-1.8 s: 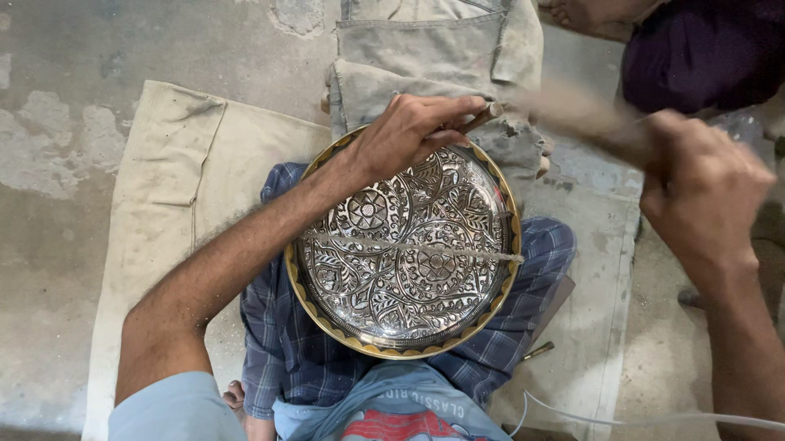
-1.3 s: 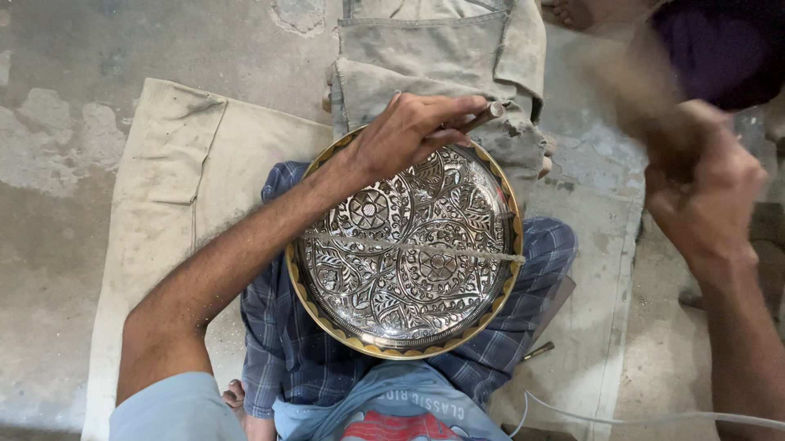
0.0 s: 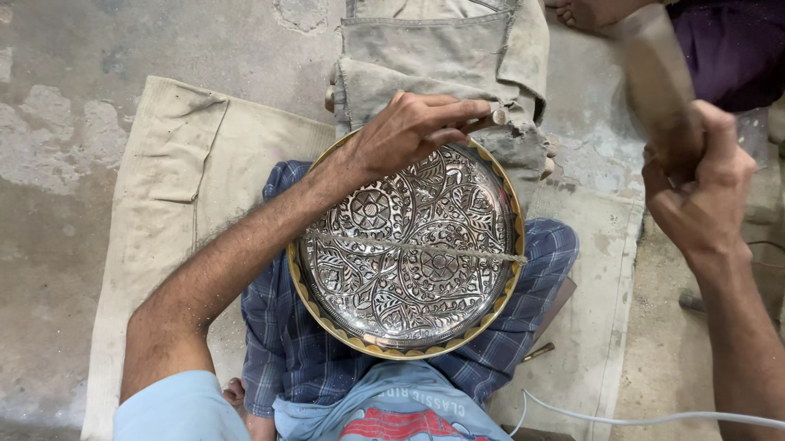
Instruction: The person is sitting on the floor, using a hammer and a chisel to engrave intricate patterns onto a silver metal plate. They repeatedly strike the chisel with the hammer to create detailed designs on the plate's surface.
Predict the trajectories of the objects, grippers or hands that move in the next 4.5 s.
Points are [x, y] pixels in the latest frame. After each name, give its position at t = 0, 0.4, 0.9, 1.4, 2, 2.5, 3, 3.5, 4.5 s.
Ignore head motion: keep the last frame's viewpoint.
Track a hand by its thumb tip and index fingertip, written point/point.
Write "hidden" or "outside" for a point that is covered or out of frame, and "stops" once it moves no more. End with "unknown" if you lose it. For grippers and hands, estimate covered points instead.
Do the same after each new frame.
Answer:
wooden mallet stick: [670, 108] [620, 129] [615, 129] [614, 129] [614, 120] [608, 120] [608, 120] [606, 123] [658, 85]
metal chisel: [473, 126] [471, 123] [470, 120] [467, 119] [466, 121] [460, 117] stops
left hand: [463, 139]/[487, 111] [462, 136]/[485, 107] [463, 133]/[481, 104] [460, 134]/[479, 101] [459, 136]/[478, 106] [455, 133]/[472, 100] [455, 133]/[472, 97] [453, 130]/[469, 96] [450, 131]/[465, 94]
right hand: [660, 147]/[687, 114] [681, 145]/[668, 122] [677, 151]/[665, 127] [662, 131]/[653, 118] [669, 138]/[663, 116] [681, 140]/[663, 119] [663, 133]/[659, 117] [652, 127]/[656, 112] [660, 125]/[670, 96]

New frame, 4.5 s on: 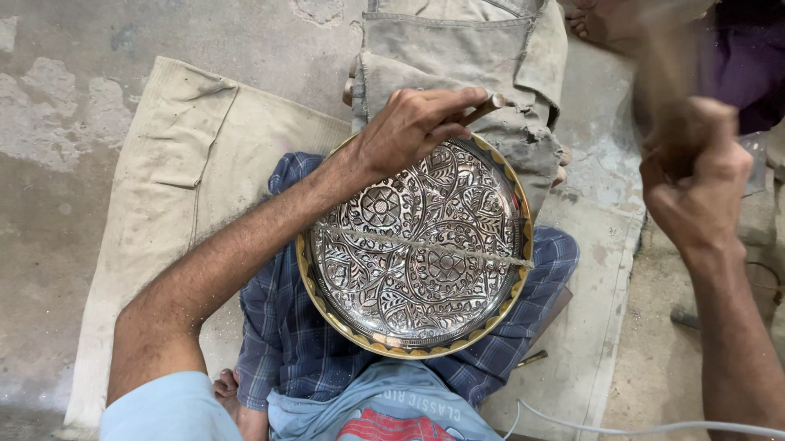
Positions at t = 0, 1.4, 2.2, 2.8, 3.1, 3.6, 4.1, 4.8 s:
wooden mallet stick: [672, 104] [616, 119] [614, 109] [624, 110] [663, 86] [650, 90] [647, 79] [619, 99]
metal chisel: [472, 116] [468, 115] [461, 109] [462, 111] [458, 109] stops
left hand: [466, 133]/[484, 98] [460, 129]/[478, 98] [456, 124]/[470, 88] [456, 123]/[468, 94] [456, 124]/[468, 89] [454, 124]/[466, 89] [449, 121]/[461, 89] [447, 123]/[461, 89]
right hand: [670, 144]/[683, 116] [670, 128]/[669, 115] [683, 140]/[669, 113] [668, 133]/[668, 105] [651, 125]/[673, 100] [664, 125]/[680, 93] [641, 116]/[663, 87] [650, 117]/[660, 87]

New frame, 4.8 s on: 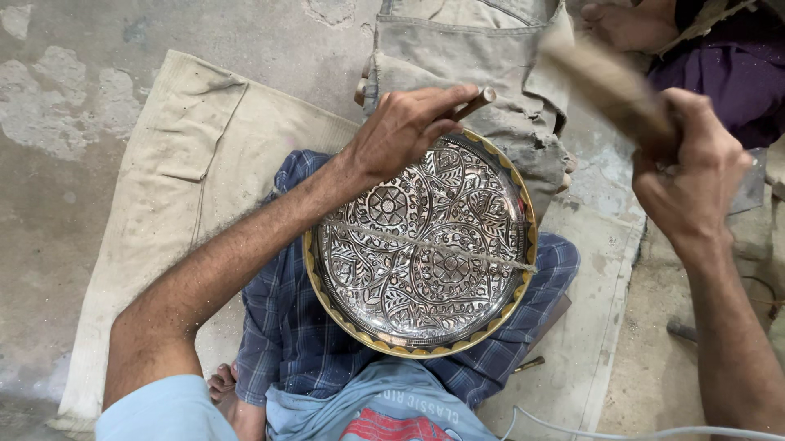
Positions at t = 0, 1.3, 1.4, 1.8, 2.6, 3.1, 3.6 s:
wooden mallet stick: [629, 110] [643, 87] [597, 108] [647, 81] [605, 103] [630, 86] [646, 69]
left hand: [458, 126]/[474, 93] [452, 126]/[463, 89] [453, 126]/[463, 85] stops
right hand: [658, 130]/[670, 100] [640, 130]/[660, 94] [666, 144]/[652, 105] [638, 128]/[664, 89] [643, 125]/[643, 95] [637, 126]/[650, 91] [635, 119]/[659, 89]

